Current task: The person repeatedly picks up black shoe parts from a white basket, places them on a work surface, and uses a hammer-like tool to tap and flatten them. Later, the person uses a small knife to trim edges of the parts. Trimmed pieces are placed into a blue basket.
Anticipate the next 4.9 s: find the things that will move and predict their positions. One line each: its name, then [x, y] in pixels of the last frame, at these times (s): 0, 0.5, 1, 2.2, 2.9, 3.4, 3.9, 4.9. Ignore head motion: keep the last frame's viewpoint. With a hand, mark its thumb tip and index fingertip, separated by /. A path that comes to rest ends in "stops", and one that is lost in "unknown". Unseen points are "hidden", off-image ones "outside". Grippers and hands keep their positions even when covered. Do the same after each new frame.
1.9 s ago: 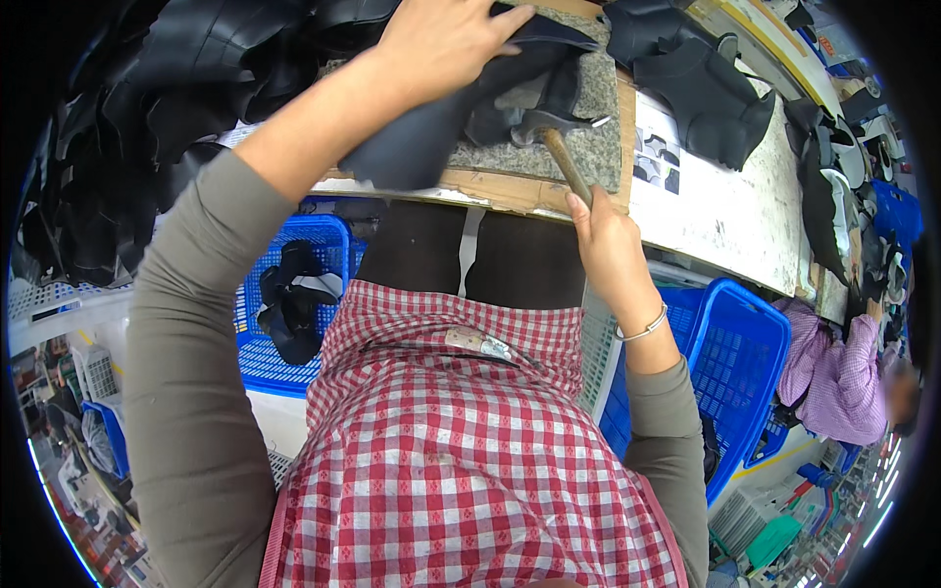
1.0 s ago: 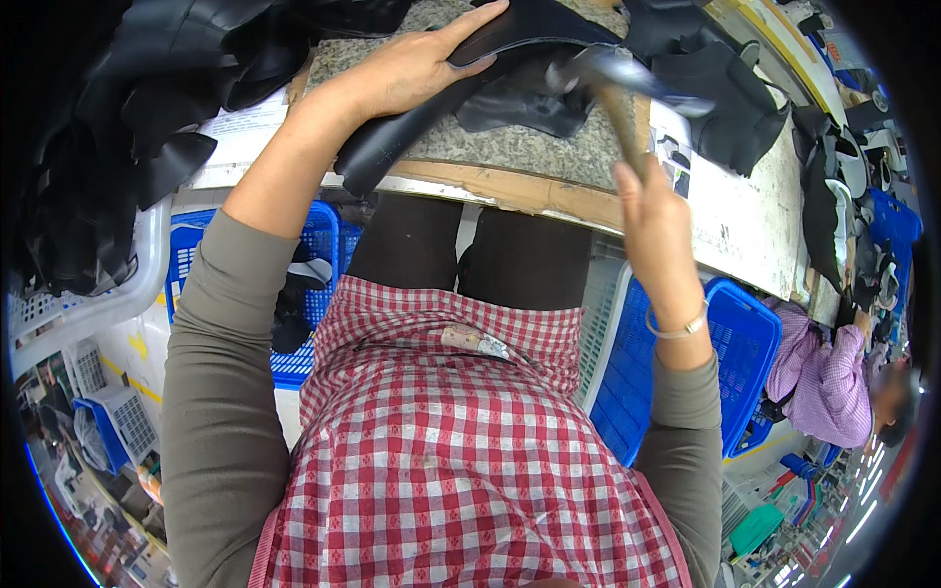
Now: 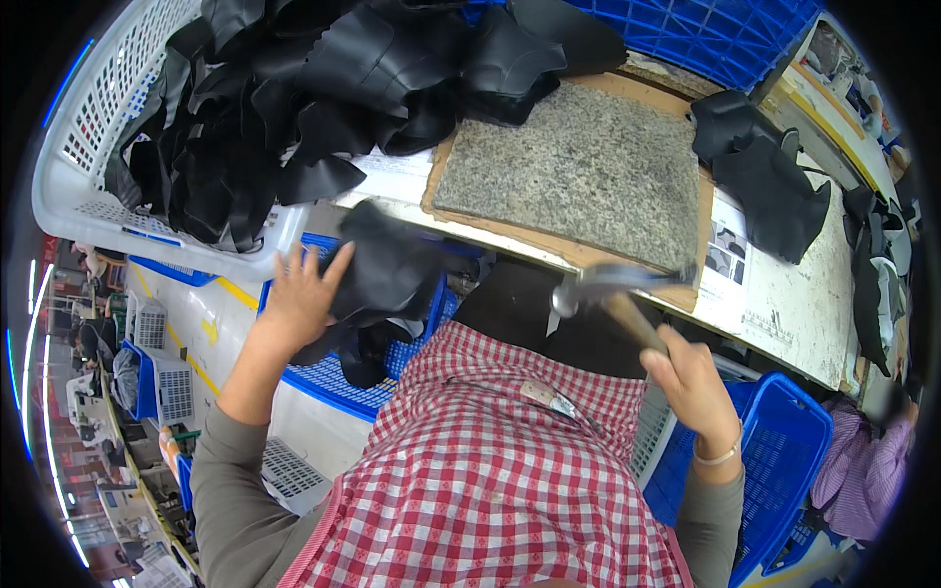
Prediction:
wooden-handled cobbler hammer: [626, 312] [628, 287] [619, 158] [649, 237] [641, 226] [641, 197] [628, 225] [684, 241]
black leather shoe upper: [526, 59] [546, 66] [587, 121] [585, 77] [610, 141] [573, 167] [560, 165] hidden
left hand: [325, 300]/[360, 235] [517, 53]/[540, 28] [575, 115]/[584, 92] outside [615, 133]/[655, 118] [571, 166]/[578, 112] [516, 200]/[554, 128] [531, 118]/[540, 89]
right hand: [639, 353]/[651, 343] [636, 322]/[652, 325] [633, 201]/[654, 201] [669, 270]/[676, 269] [648, 266]/[667, 259] [653, 227]/[671, 236] [646, 269]/[658, 265] [686, 290]/[688, 302]

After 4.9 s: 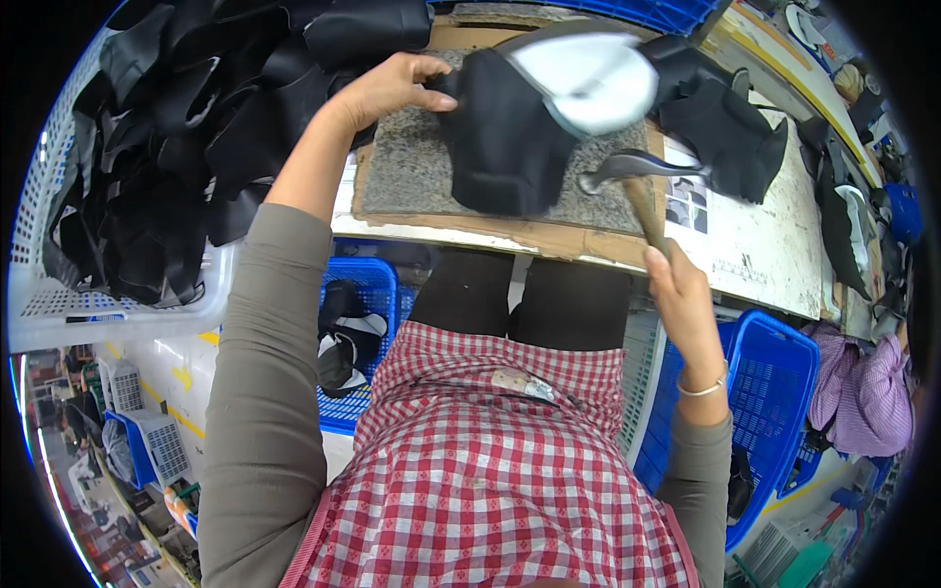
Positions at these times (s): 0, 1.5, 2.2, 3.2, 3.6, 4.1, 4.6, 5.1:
wooden-handled cobbler hammer: [641, 201] [561, 109] [549, 119] [580, 186] [582, 176] [644, 154] [593, 254] [540, 257]
black leather shoe upper: [529, 121] [515, 93] [505, 86] [498, 140] [525, 134] [510, 148] [295, 366] hidden
left hand: [453, 97]/[458, 63] [488, 55]/[500, 45] [460, 81]/[459, 55] [494, 105]/[519, 59] [492, 174]/[514, 105] [500, 156]/[503, 97] [270, 359]/[265, 307] [285, 39]/outside
right hand: [651, 254]/[655, 263] [571, 153]/[594, 154] [567, 157]/[589, 154] [595, 228]/[614, 219] [600, 213]/[620, 213] [623, 213]/[639, 203] [604, 293]/[617, 277] [555, 294]/[577, 294]

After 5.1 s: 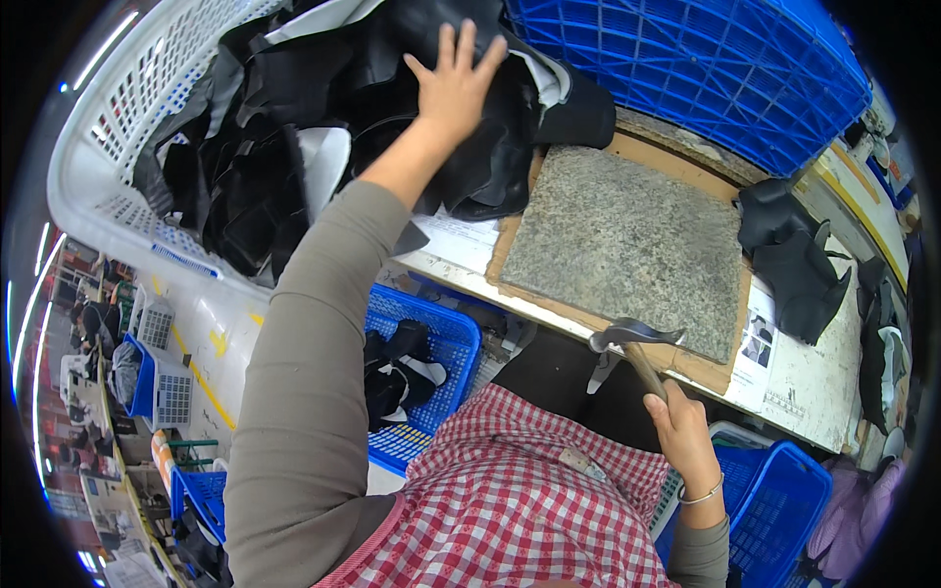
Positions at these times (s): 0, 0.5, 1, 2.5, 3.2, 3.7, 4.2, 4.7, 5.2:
wooden-handled cobbler hammer: [640, 363] [674, 362] [681, 308] [708, 315] [669, 323] [711, 275] [680, 282] [688, 348] [649, 368]
black leather shoe upper: [404, 44] [411, 53] [643, 236] [635, 223] [641, 257] [627, 256] [629, 253] [440, 367] [380, 405]
left hand: [463, 84]/[492, 40] [367, 4]/outside [614, 226]/[643, 202] [616, 103]/[603, 83] [639, 233]/[659, 209] [627, 253]/[635, 206] [629, 248]/[628, 198] [375, 369]/[396, 328] [278, 120]/[272, 127]
right hand: [645, 396]/[658, 400] [675, 397]/[682, 404] [689, 352]/[699, 356] [706, 362]/[699, 360] [670, 361]/[686, 356] [701, 328]/[714, 332] [687, 323]/[702, 327] [692, 384]/[691, 391] [659, 400]/[670, 399]

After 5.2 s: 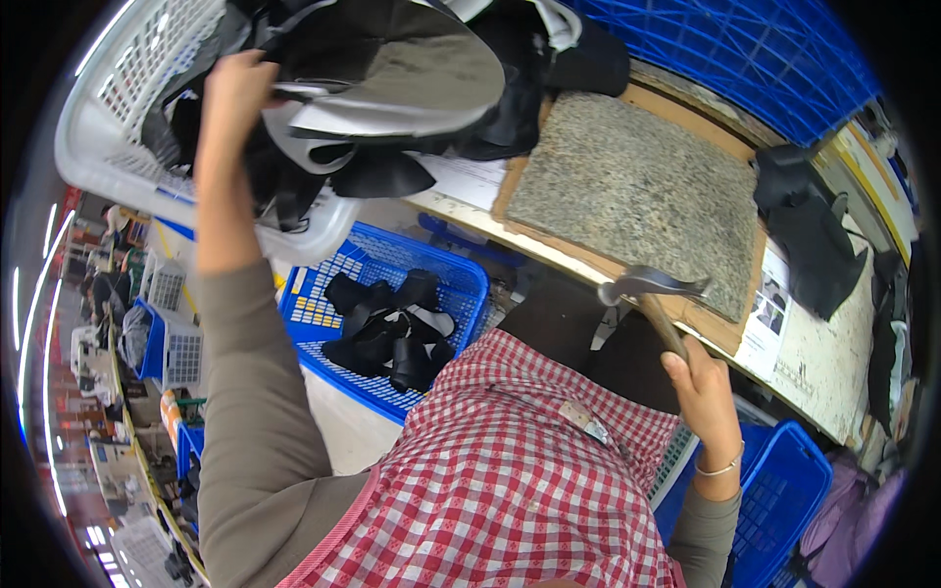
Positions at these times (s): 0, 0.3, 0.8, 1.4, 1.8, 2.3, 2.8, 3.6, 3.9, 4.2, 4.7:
wooden-handled cobbler hammer: [657, 316] [730, 282] [697, 283] [661, 284] [705, 271] [661, 241] [706, 218] [649, 235] [723, 236] [701, 270] [728, 258]
black leather shoe upper: [385, 76] [447, 111] [644, 165] [587, 109] [587, 153] [594, 204] [593, 204] [593, 187] [697, 178] [725, 226] [714, 231]
left hand: [281, 63]/[276, 71] [458, 59]/[474, 56] [674, 292]/[721, 223] [586, 141]/[583, 74] [574, 148]/[607, 104] [577, 194]/[577, 154] [584, 191]/[578, 149] [593, 167]/[599, 138] [704, 168]/[737, 122] [683, 202]/[719, 194] [721, 192]/[724, 182]
right hand: [667, 351]/[679, 353] [721, 330]/[718, 327] [684, 306]/[690, 316] [667, 326]/[675, 329] [703, 315]/[708, 321] [676, 264]/[694, 267] [683, 268]/[700, 280] [661, 280]/[681, 284] [720, 286]/[729, 299] [701, 309]/[710, 311] [725, 307]/[737, 309]

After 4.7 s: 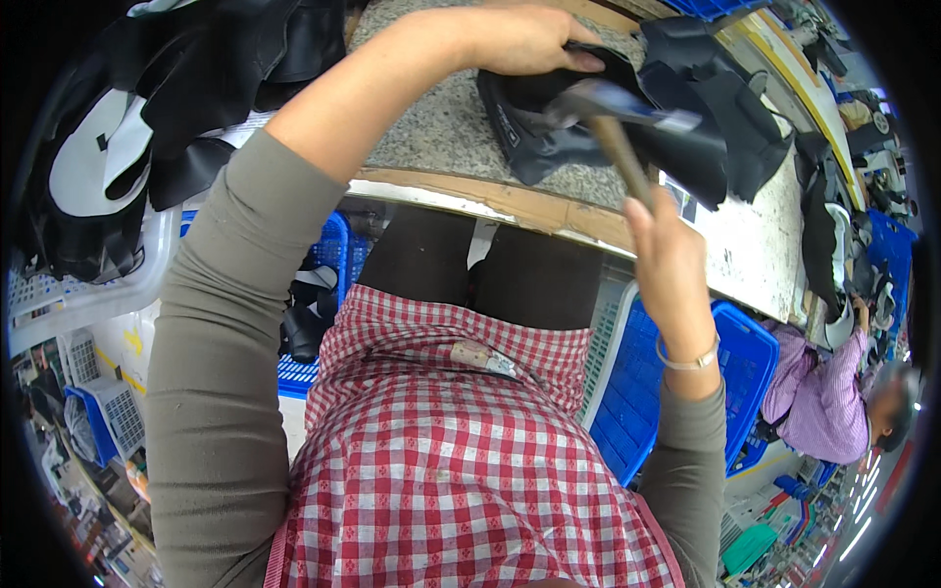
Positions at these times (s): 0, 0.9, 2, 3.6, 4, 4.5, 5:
wooden-handled cobbler hammer: [617, 147] [547, 223] [582, 155] [698, 144] [601, 177] [607, 167] [659, 161]
black leather shoe upper: hidden outside [576, 87] hidden [536, 101] [565, 113] [518, 121]
left hand: [598, 69]/[601, 57] outside [526, 84]/[571, 72] unknown
right hand: [623, 208]/[639, 206] [566, 272]/[579, 274] [604, 213]/[620, 214] [681, 241]/[680, 223] [604, 218]/[620, 213] [620, 214]/[634, 214] [641, 213]/[650, 215]

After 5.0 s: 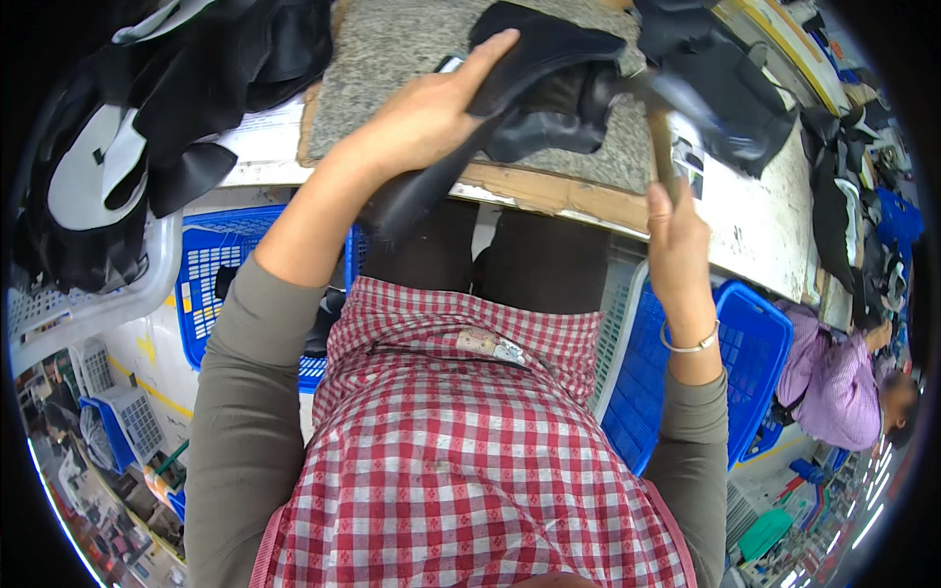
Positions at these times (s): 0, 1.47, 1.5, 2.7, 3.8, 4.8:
wooden-handled cobbler hammer: [660, 135] [581, 162] [577, 160] [487, 113] [699, 153] [565, 110]
black leather shoe upper: hidden [456, 18] [468, 42] [495, 47] hidden [410, 81]
left hand: [503, 109]/[512, 41] outside outside [462, 13]/outside unknown
right hand: [644, 190]/[654, 192] [600, 223]/[615, 226] [596, 218]/[611, 221] [516, 137]/[551, 129] [676, 237]/[655, 235] [581, 170]/[601, 164]

